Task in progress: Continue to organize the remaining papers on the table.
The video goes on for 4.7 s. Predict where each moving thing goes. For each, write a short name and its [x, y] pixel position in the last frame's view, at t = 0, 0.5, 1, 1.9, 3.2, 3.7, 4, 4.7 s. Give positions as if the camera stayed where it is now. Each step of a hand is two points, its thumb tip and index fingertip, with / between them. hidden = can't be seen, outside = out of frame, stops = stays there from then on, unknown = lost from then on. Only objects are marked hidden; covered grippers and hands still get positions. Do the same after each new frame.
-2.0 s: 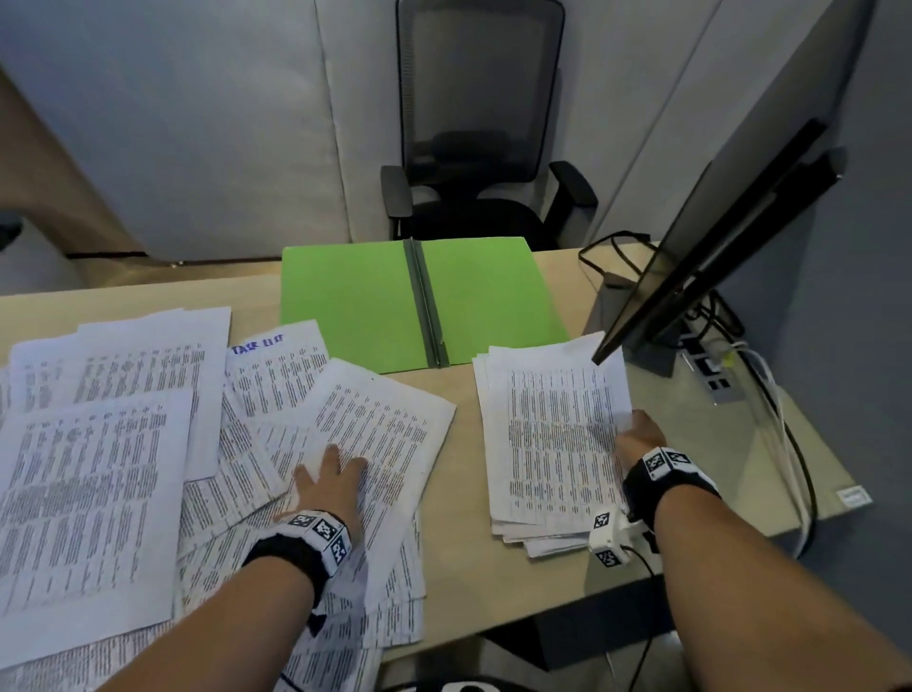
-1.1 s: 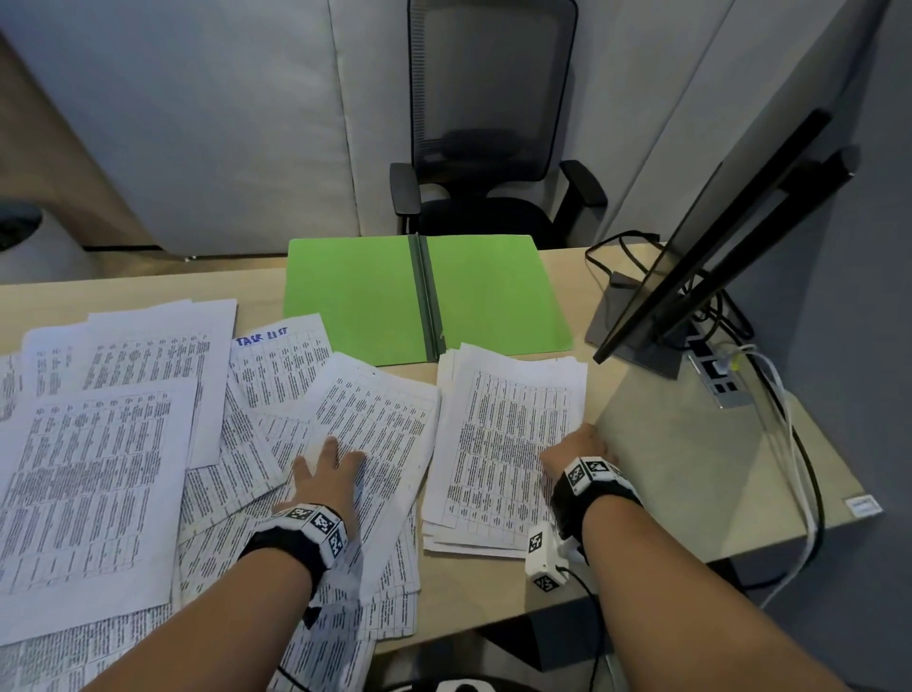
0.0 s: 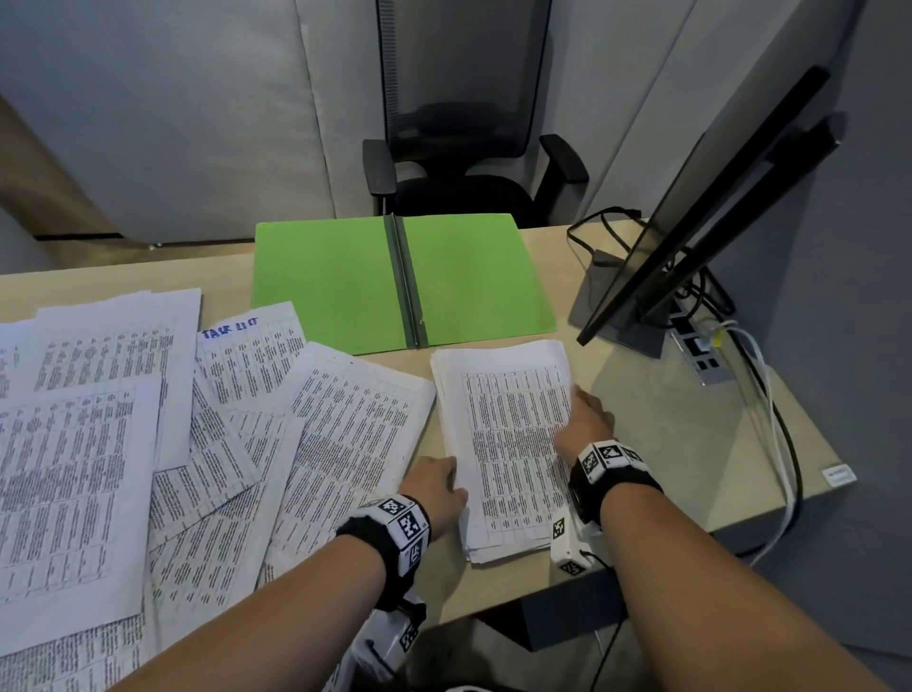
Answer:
batch of printed sheets: [346, 449] [346, 449] [327, 471] outside [94, 508] [147, 528] [143, 516] [148, 560]
left hand: [461, 486]/[455, 489] [432, 465]/[425, 434] [276, 484]/[263, 436] [39, 453]/[15, 417] [84, 523]/[58, 516] [102, 552]/[89, 523] [94, 561]/[87, 547] [111, 566]/[67, 595]
right hand: [567, 435]/[577, 388] [525, 434]/[523, 391] [404, 443]/[423, 406] [174, 388]/[153, 390] [255, 434]/[302, 391] [299, 454]/[300, 461] [281, 448]/[291, 435] [283, 465]/[304, 460]

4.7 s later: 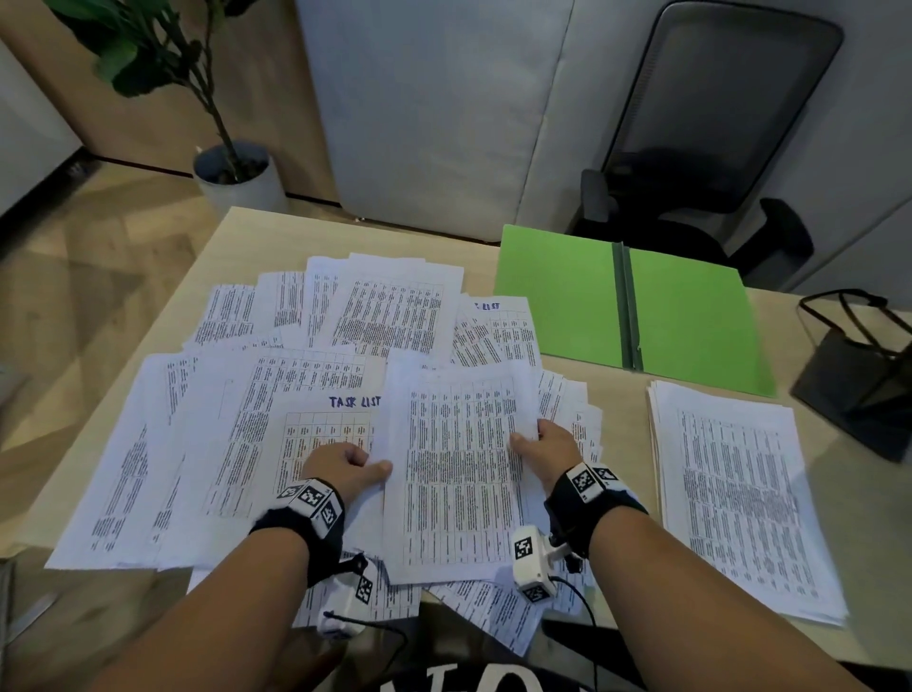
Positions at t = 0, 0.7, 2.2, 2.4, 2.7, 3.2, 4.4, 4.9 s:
batch of printed sheets: [456, 468] [438, 500] [450, 391] [435, 372] [454, 332] [447, 320] [472, 343] [482, 344]
left hand: [388, 462]/[363, 472] [340, 457]/[319, 423] [322, 433]/[276, 421] [315, 433]/[286, 420] [319, 435]/[309, 424] [306, 411]/[289, 401] [409, 369]/[391, 309] [401, 361]/[392, 336]
right hand: [514, 433]/[525, 435] [504, 454]/[499, 438] [529, 353]/[525, 343] [528, 330]/[530, 319] [536, 299]/[551, 289] [530, 296]/[534, 285] [541, 369]/[564, 316] [560, 377]/[557, 371]

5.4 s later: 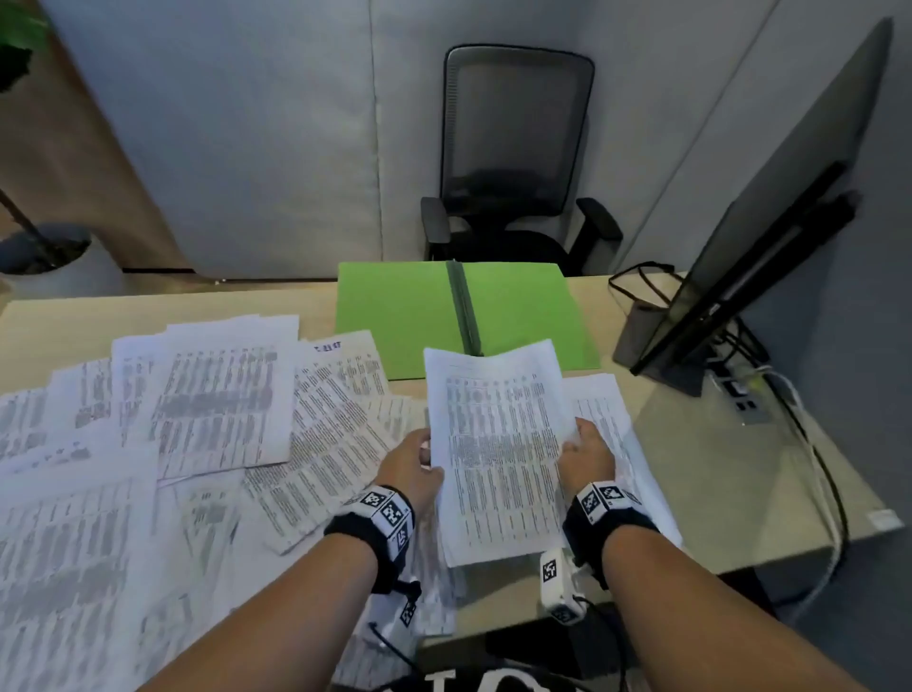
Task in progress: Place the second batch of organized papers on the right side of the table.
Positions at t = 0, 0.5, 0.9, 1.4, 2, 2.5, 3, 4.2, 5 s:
batch of printed sheets: [499, 451] [572, 469] [562, 460] stops
batch of task list sheets: hidden hidden hidden hidden [324, 454] [324, 454] [326, 406] [256, 501] [273, 505]
left hand: [438, 465]/[437, 428] [520, 477]/[509, 444] [523, 469]/[496, 431] [473, 460]/[453, 422] [211, 479]/[203, 445] [79, 577]/outside [85, 565]/outside [173, 518]/[140, 487] [191, 533]/[167, 497]
right hand: [578, 448]/[572, 422] [641, 466]/[642, 437] [622, 466]/[621, 431] [560, 462]/[556, 424] [375, 451]/[373, 437] [339, 462]/[358, 401] [356, 391]/[353, 393] [336, 474]/[338, 483] [405, 394]/[406, 380]

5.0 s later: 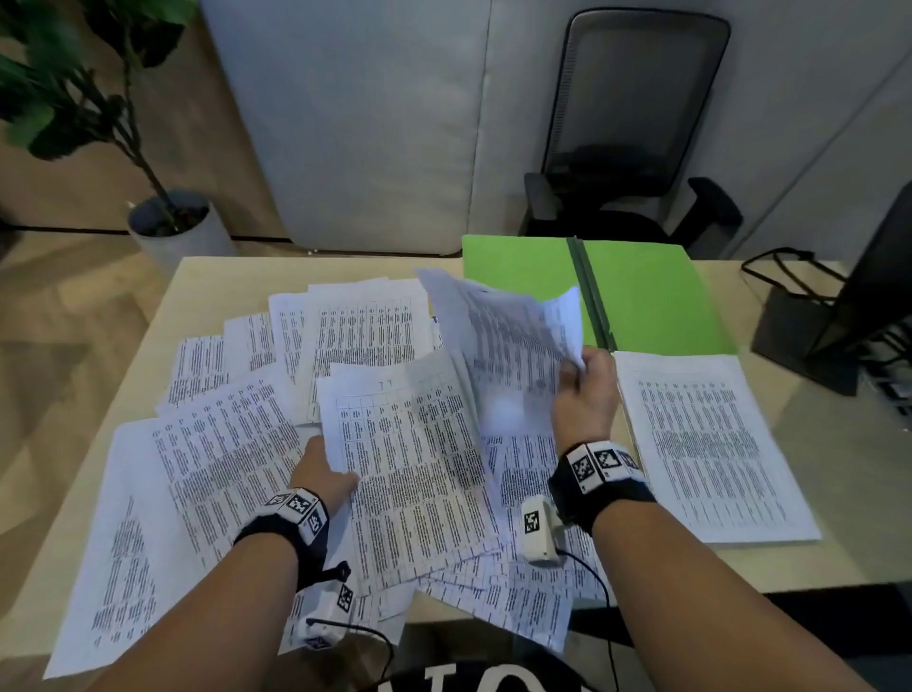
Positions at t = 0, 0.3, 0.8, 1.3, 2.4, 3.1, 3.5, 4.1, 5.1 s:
batch of task list sheets: [420, 459] [428, 427] [428, 435] [424, 409] [380, 449] [383, 457] [402, 439] [423, 456] [424, 456]
left hand: [355, 476]/[330, 442] [356, 471]/[341, 420] [354, 447]/[348, 465] [351, 409]/[328, 342] [312, 468]/[310, 470] [318, 473]/[313, 464] [301, 397]/[305, 431] [366, 461]/[351, 441] [366, 460]/[346, 438]
right hand: [571, 364]/[571, 350] [523, 315]/[524, 319] [502, 414]/[509, 422] [492, 419]/[504, 373] [503, 456]/[517, 426] [491, 311]/[487, 301] [475, 398]/[469, 383] [564, 448]/[576, 419] [584, 429]/[576, 431]

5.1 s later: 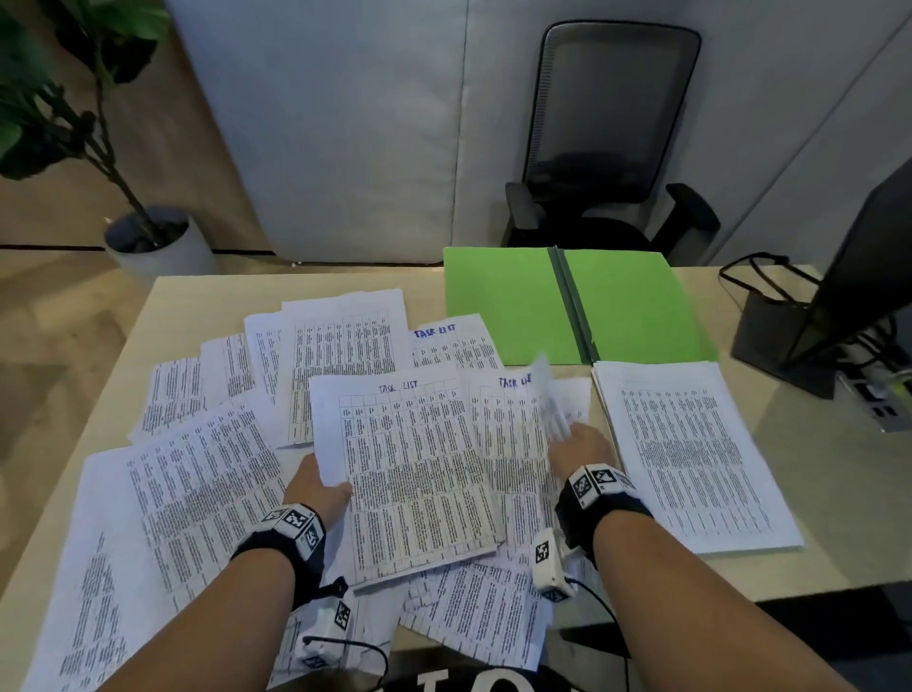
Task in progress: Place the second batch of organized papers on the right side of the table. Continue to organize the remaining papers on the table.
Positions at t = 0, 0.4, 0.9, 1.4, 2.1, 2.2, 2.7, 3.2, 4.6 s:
batch of task list sheets: [409, 474] [407, 472] [420, 439] [410, 451] [383, 373] [385, 368] [482, 347] [666, 454] [694, 450]
left hand: [347, 482]/[327, 459] [347, 482]/[327, 459] [349, 486]/[326, 468] [342, 465]/[331, 434] [325, 407]/[291, 371] [324, 410]/[308, 381] [412, 372]/[404, 347] [615, 453]/[607, 431] [473, 465]/[451, 442]
right hand: [567, 443]/[559, 445] [587, 381]/[569, 361] [511, 337]/[503, 320] [480, 430]/[493, 379] [457, 394]/[454, 362] [453, 400]/[452, 373] [564, 370]/[572, 366] [742, 451]/[719, 424] [569, 443]/[557, 426]

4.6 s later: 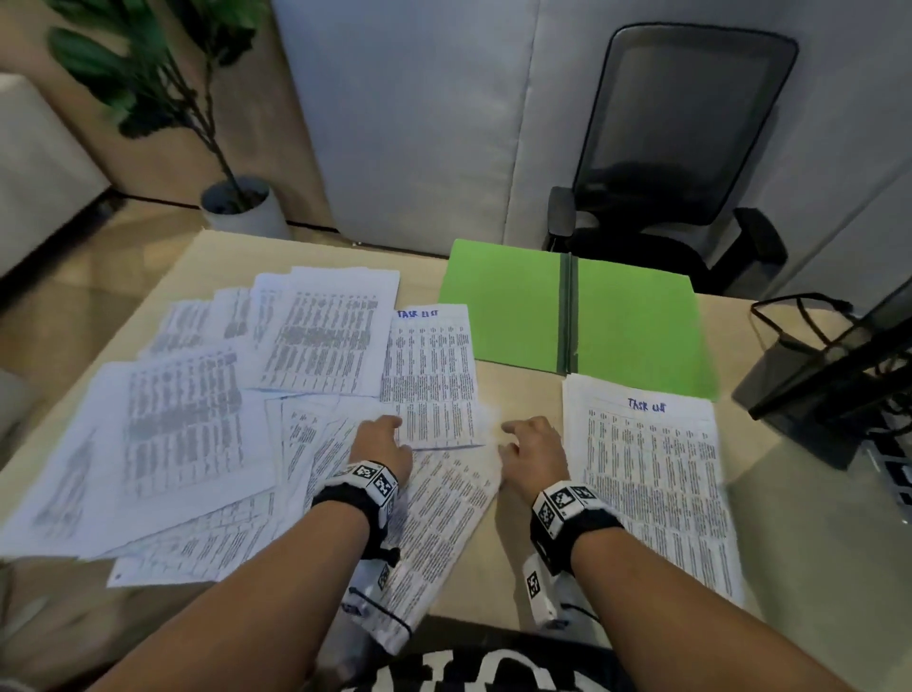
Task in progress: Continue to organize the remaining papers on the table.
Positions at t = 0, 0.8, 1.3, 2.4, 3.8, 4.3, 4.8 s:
bunch of printed table sheets: [185, 435] [184, 419] [221, 422] [369, 398] [395, 425] [392, 421] [395, 413]
left hand: [404, 443]/[394, 417] [227, 458]/[180, 415] [204, 466]/[160, 411] [298, 381]/[287, 365] [339, 364]/[299, 315] [348, 355]/[302, 309] [345, 358]/[322, 319]
right hand: [506, 444]/[502, 426] [340, 462]/[339, 422] [377, 468]/[373, 437] [444, 419]/[471, 387] [471, 440]/[476, 441] [468, 436]/[471, 435] [469, 435]/[471, 431]

